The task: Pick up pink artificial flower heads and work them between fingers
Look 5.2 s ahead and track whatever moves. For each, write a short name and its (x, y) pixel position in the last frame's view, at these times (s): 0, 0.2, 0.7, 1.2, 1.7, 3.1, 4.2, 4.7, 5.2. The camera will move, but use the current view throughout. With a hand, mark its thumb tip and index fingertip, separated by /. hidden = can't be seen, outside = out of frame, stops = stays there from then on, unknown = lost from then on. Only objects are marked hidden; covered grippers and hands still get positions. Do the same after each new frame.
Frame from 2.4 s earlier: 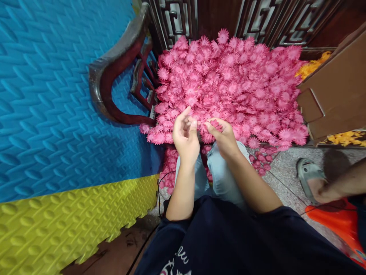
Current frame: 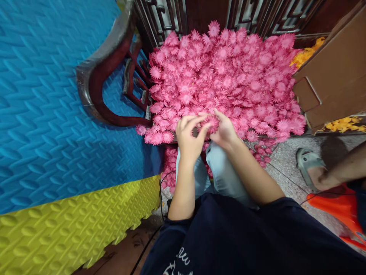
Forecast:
pink artificial flower head: (210, 125) (211, 127) (210, 128) (208, 130) (201, 136) (210, 118) (204, 123) stops
left hand: (203, 123)/(200, 116) (212, 128)/(211, 119) (209, 128)/(208, 125) (207, 127)/(205, 128) (197, 135)/(198, 134) (182, 120)/(177, 120) (207, 125)/(204, 123) (202, 124)/(204, 122) (204, 124)/(201, 123)
right hand: (216, 102)/(202, 115) (214, 102)/(199, 117) (209, 107)/(194, 117) (203, 109)/(195, 118) (213, 104)/(207, 114) (215, 106)/(210, 113) (208, 106)/(208, 122) (205, 107)/(205, 121) (204, 107)/(202, 120)

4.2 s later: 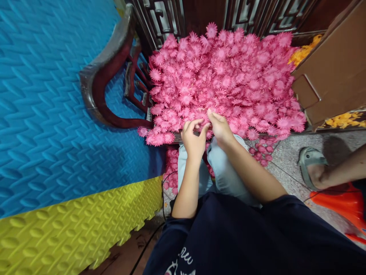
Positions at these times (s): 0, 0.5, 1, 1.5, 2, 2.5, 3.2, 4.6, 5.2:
pink artificial flower head: (205, 122) (204, 123) (203, 123) (200, 121) (191, 123) (188, 126) (195, 122) (200, 112) (198, 120)
left hand: (207, 124)/(205, 122) (203, 123)/(205, 121) (204, 123)/(201, 122) (199, 123)/(198, 123) (181, 122)/(184, 126) (167, 126)/(170, 126) (191, 120)/(185, 122) (186, 118)/(171, 110) (196, 118)/(196, 119)
right hand: (208, 105)/(209, 121) (205, 105)/(205, 120) (204, 106)/(202, 118) (201, 109)/(199, 121) (194, 122)/(197, 121) (193, 123)/(194, 123) (199, 120)/(198, 121) (204, 111)/(206, 114) (201, 119)/(200, 119)

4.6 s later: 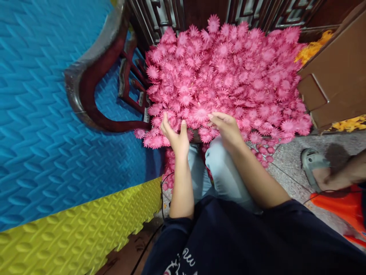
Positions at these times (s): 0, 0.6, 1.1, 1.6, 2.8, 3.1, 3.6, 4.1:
pink artificial flower head: (201, 115) (199, 124) (201, 129) (197, 128) (187, 126) (188, 128) (190, 132) (204, 117)
left hand: (185, 121)/(170, 112) (197, 123)/(197, 123) (202, 126)/(200, 128) (198, 129)/(196, 130) (184, 128)/(183, 131) (187, 129)/(188, 133) (186, 128)/(187, 136) (164, 116)/(169, 117)
right hand: (206, 114)/(208, 117) (202, 123)/(201, 123) (201, 128)/(205, 126) (198, 131)/(202, 129) (189, 127)/(192, 126) (185, 132)/(189, 131) (193, 126)/(196, 130) (208, 113)/(210, 115)

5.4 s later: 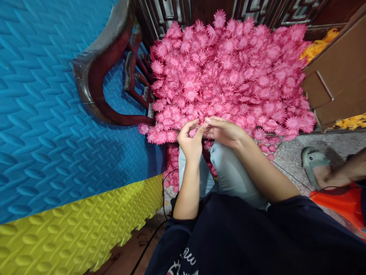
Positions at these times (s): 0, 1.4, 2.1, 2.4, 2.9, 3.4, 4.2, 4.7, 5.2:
pink artificial flower head: (204, 125) (213, 107) hidden hidden hidden hidden hidden hidden hidden
pink artificial flower head: hidden hidden hidden (177, 134) (187, 131) (207, 130) (210, 131) (208, 133) (212, 135)
left hand: (205, 123)/(199, 121) (176, 125)/(176, 130) (175, 130)/(178, 134) (179, 130)/(180, 132) (191, 126)/(191, 128) (215, 127)/(210, 125) (215, 131)/(208, 129) (210, 132)/(207, 132) (211, 130)/(210, 134)
right hand: (202, 121)/(206, 122) (218, 102)/(220, 107) (215, 109)/(215, 110) (212, 108)/(213, 110) (208, 111)/(211, 112) (213, 123)/(211, 127) (217, 125)/(213, 126) (211, 131)/(211, 130) (215, 131)/(214, 134)

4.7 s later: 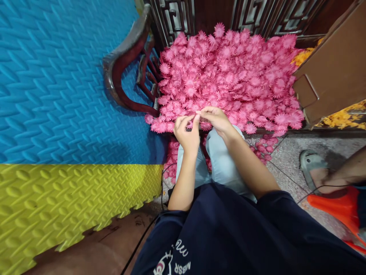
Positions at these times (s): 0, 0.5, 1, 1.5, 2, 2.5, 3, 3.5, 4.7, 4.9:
pink artificial flower head: (197, 116) (199, 117) (201, 116) (199, 117) (194, 115) (198, 116) (195, 116) (205, 104) (203, 113) (215, 102)
left hand: (198, 116)/(197, 116) (197, 112)/(199, 118) (201, 118)/(200, 118) (197, 116)/(196, 119) (189, 111)/(192, 120) (197, 116)/(195, 114) (195, 114)/(195, 118) (170, 104)/(169, 102) (199, 113)/(200, 115) (176, 111)/(178, 114)
right hand: (197, 112)/(200, 115) (199, 110)/(202, 118) (200, 109)/(203, 115) (197, 109)/(201, 118) (194, 111)/(197, 117) (198, 110)/(199, 114) (195, 113)/(197, 114) (212, 104)/(213, 104) (206, 109)/(207, 107) (219, 103)/(219, 103)

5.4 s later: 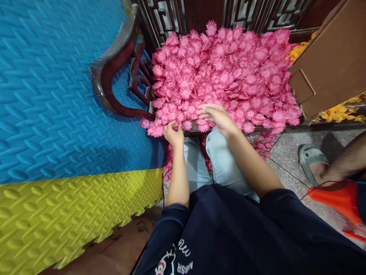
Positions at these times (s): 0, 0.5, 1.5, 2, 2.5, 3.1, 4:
pink artificial flower head: (176, 126) (179, 129) (196, 120) (191, 122) (191, 125) (189, 122) (192, 122)
left hand: (180, 126)/(176, 122) (183, 130)/(182, 126) (198, 120)/(193, 123) (193, 119)/(190, 125) (188, 119)/(188, 125) (188, 119)/(186, 120) (192, 118)/(186, 118)
right hand: (203, 108)/(199, 108) (206, 107)/(202, 109) (207, 103)/(208, 102) (190, 120)/(190, 119) (189, 126)/(190, 125) (189, 123)/(191, 120) (190, 120)/(192, 120)

